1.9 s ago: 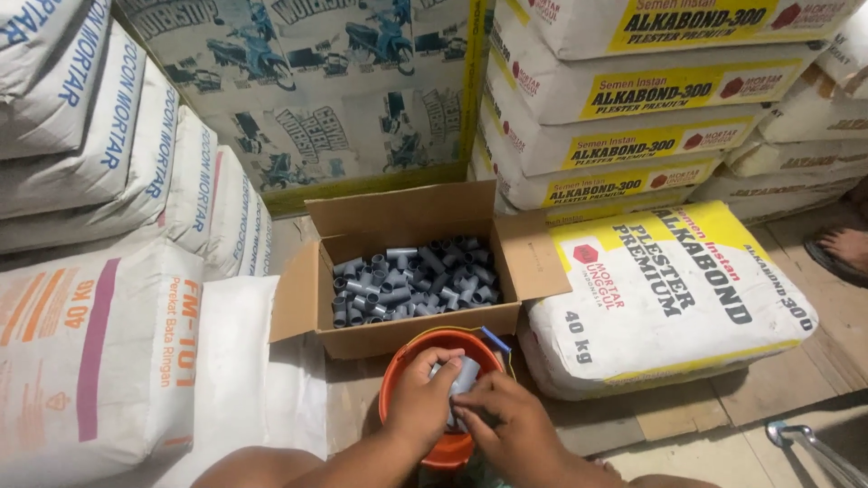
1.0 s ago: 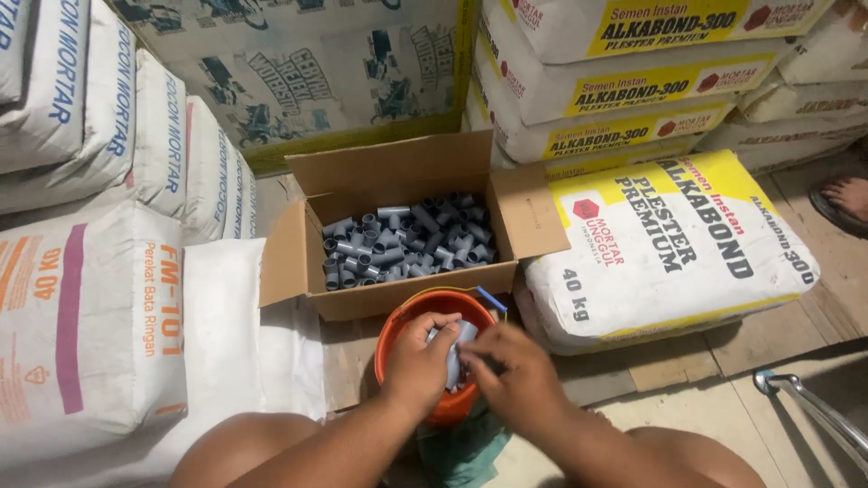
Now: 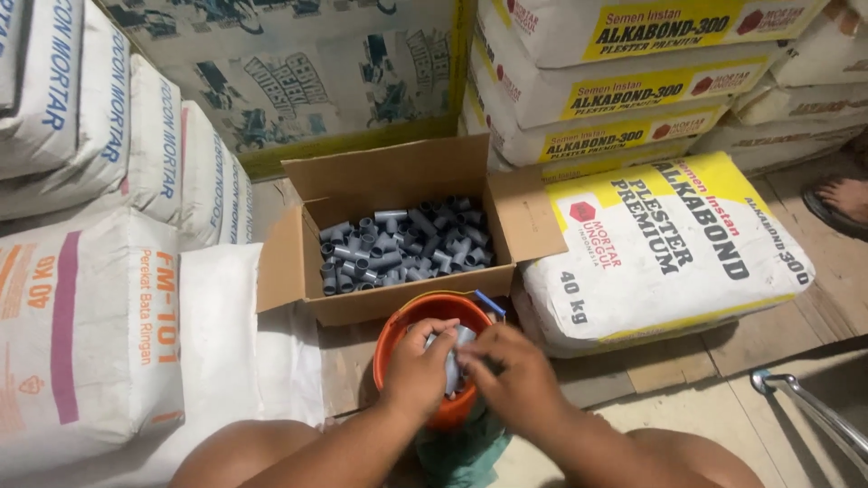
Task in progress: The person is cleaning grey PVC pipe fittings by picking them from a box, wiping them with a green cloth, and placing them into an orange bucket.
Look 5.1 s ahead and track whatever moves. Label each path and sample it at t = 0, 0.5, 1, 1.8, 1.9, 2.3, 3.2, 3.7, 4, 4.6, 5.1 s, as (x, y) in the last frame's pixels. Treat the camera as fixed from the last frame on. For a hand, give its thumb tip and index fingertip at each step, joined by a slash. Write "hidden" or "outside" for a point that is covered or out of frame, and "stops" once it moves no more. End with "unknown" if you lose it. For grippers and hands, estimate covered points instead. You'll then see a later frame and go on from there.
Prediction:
left hand: (449, 333)/(458, 326) (449, 335)/(463, 329) (447, 340)/(462, 334) (440, 339)/(455, 333) (439, 338)/(456, 332) (441, 337)/(443, 331) (442, 344)/(449, 338) (441, 345)/(447, 346) (441, 348)/(448, 343) (443, 346)/(455, 332) (443, 348)/(450, 340)
right hand: (464, 365)/(460, 355) (457, 385)/(453, 373) (466, 363)/(462, 350) (457, 378)/(454, 370) (452, 390)/(442, 378) (468, 379)/(459, 359) (479, 359)/(471, 350) (459, 396)/(449, 380) (475, 363)/(468, 351) (463, 383)/(455, 370) (473, 368)/(463, 357)

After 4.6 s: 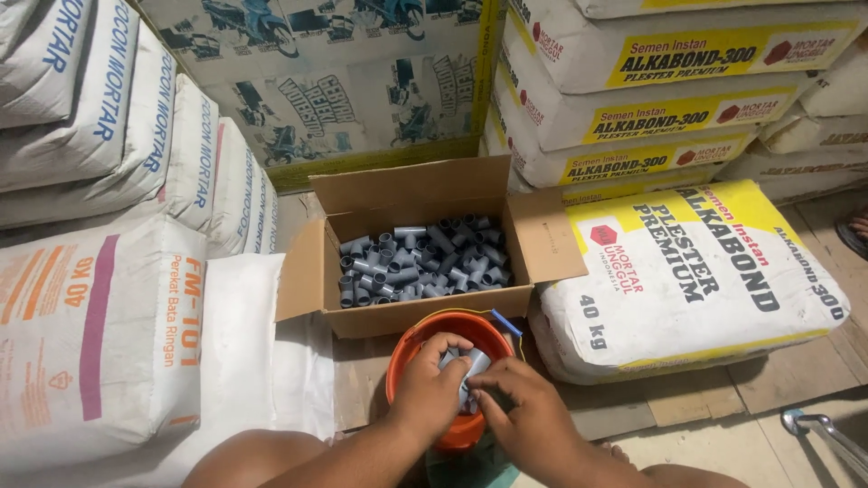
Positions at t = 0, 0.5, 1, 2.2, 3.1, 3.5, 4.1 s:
green cloth: (475, 468) (485, 464) (485, 462) (484, 468) (485, 459) (484, 462) (496, 448)
left hand: (459, 364)/(471, 350) (458, 366)/(466, 358) (457, 362)/(467, 353) (456, 357)/(469, 358) (469, 361)/(468, 323) (473, 356)/(471, 338) (477, 376)/(473, 330)
right hand: (478, 402)/(471, 389) (488, 388)/(479, 376) (489, 383)/(482, 370) (490, 387)/(484, 375) (500, 370)/(492, 359) (485, 391)/(484, 369) (492, 377)/(487, 364)

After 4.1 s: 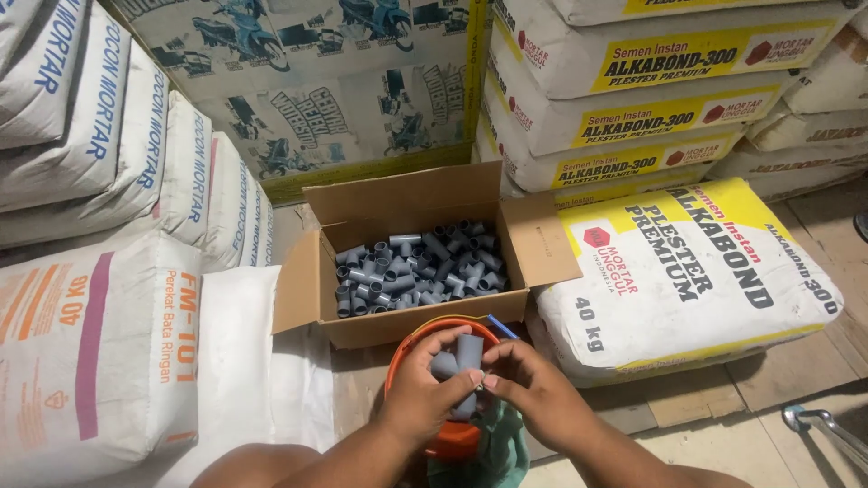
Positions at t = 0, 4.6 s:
grey PVC tee fitting: (465, 369) (473, 405)
green cloth: (494, 450) (485, 480)
left hand: (472, 378)/(468, 333) (469, 435)/(474, 391)
right hand: (488, 379)/(484, 366) outside

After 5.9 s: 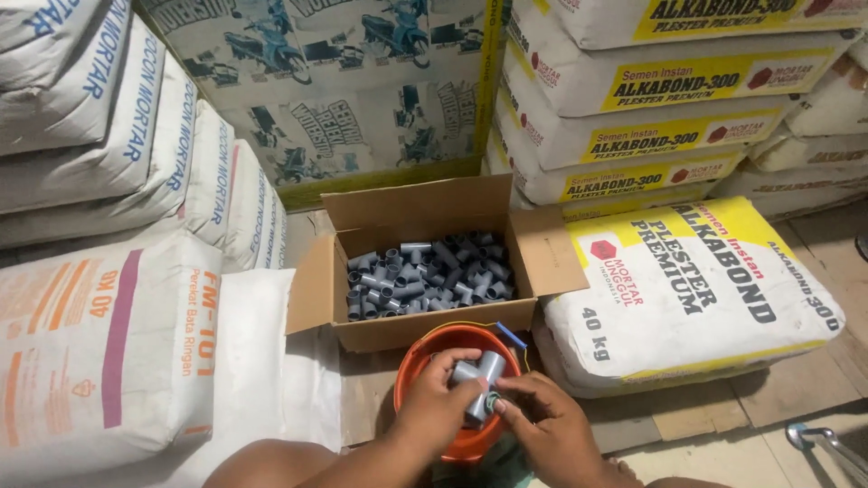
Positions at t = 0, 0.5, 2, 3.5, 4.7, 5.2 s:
grey PVC tee fitting: (481, 384) (469, 398) (474, 394) (490, 378) (452, 347) (489, 389)
green cloth: (502, 468) (500, 464) (499, 451) (488, 484) (492, 458) (485, 483)
left hand: (473, 385)/(476, 356) (457, 393)/(469, 361) (464, 375)/(469, 368) (479, 388)/(477, 354) (449, 369)/(431, 343) (483, 421)/(480, 377)
right hand: (502, 409)/(493, 389) (494, 394)/(486, 377) (498, 397)/(482, 382) (499, 409)/(500, 395) (540, 379)/(538, 371) (509, 388)/(504, 381)

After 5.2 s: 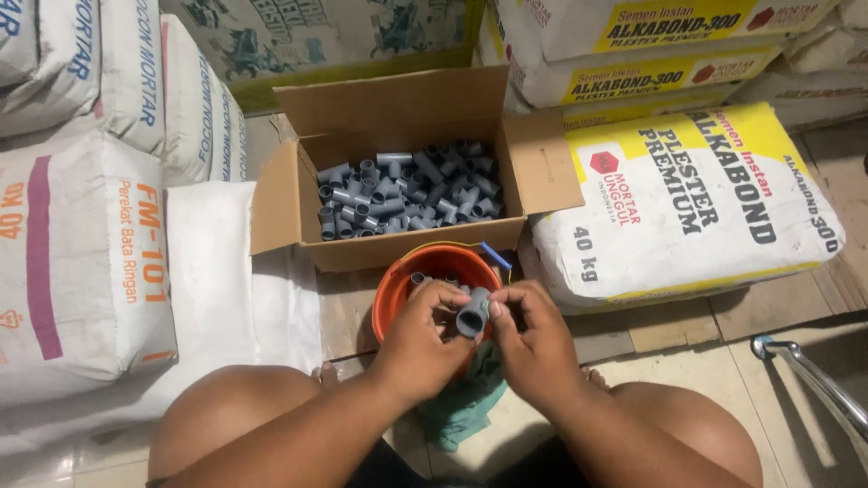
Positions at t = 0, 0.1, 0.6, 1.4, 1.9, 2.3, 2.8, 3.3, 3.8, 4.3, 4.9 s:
grey PVC tee fitting: (473, 312) (473, 313) (472, 312) (463, 321) (455, 332) (461, 319) (461, 322) (457, 317) (468, 317) (471, 321) (462, 323)
green cloth: (465, 400) (462, 402) (471, 396) (465, 402) (463, 408) (467, 416) (472, 414) (464, 412) (476, 405) (478, 407) (485, 391)
left hand: (466, 344)/(464, 300) (467, 344)/(462, 303) (471, 342)/(460, 298) (435, 299)/(454, 295) (480, 345)/(474, 308) (444, 310)/(461, 300) (444, 308)/(466, 310) (440, 310)/(457, 310) (462, 326)/(456, 303) (468, 334)/(452, 297) (463, 321)/(461, 312)
right hand: (494, 311)/(489, 304) (492, 314)/(487, 306) (499, 301)/(495, 299) (488, 310)/(482, 304) (483, 324)/(477, 315) (474, 343)/(470, 333) (485, 323)/(482, 313) (477, 330)/(473, 319) (495, 312)/(490, 308) (499, 312)/(492, 306) (486, 332)/(470, 314)

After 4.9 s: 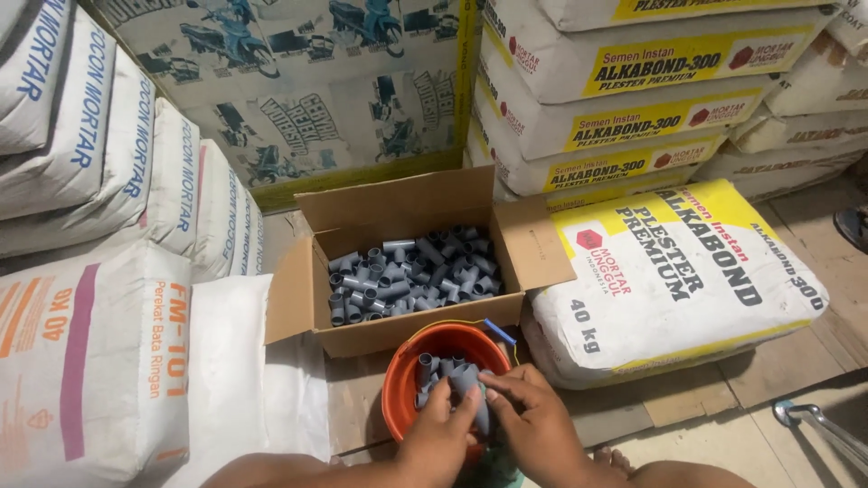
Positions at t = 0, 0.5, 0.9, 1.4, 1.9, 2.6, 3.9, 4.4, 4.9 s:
grey PVC tee fitting: (471, 394) (459, 382) (468, 385) (471, 379) (475, 375) (473, 391) (464, 382) (464, 381) (455, 382)
green cloth: (498, 464) (487, 463) (495, 451) (499, 450) (498, 447) (503, 439) (497, 454) (488, 468) hidden
left hand: (471, 392)/(469, 384) (470, 385)/(467, 379) (481, 396)/(472, 386) (473, 383)/(471, 380) (480, 393)/(466, 370) (478, 395)/(465, 376) (470, 389)/(460, 365) (471, 392)/(459, 351) (463, 385)/(451, 353)
right hand: (493, 401)/(477, 385) (482, 400)/(475, 392) (494, 398)/(479, 381) (501, 396)/(491, 380) (503, 391)/(501, 380) (508, 393)/(503, 383) (486, 395)/(473, 366) (481, 397)/(476, 369) (481, 411)/(471, 381)

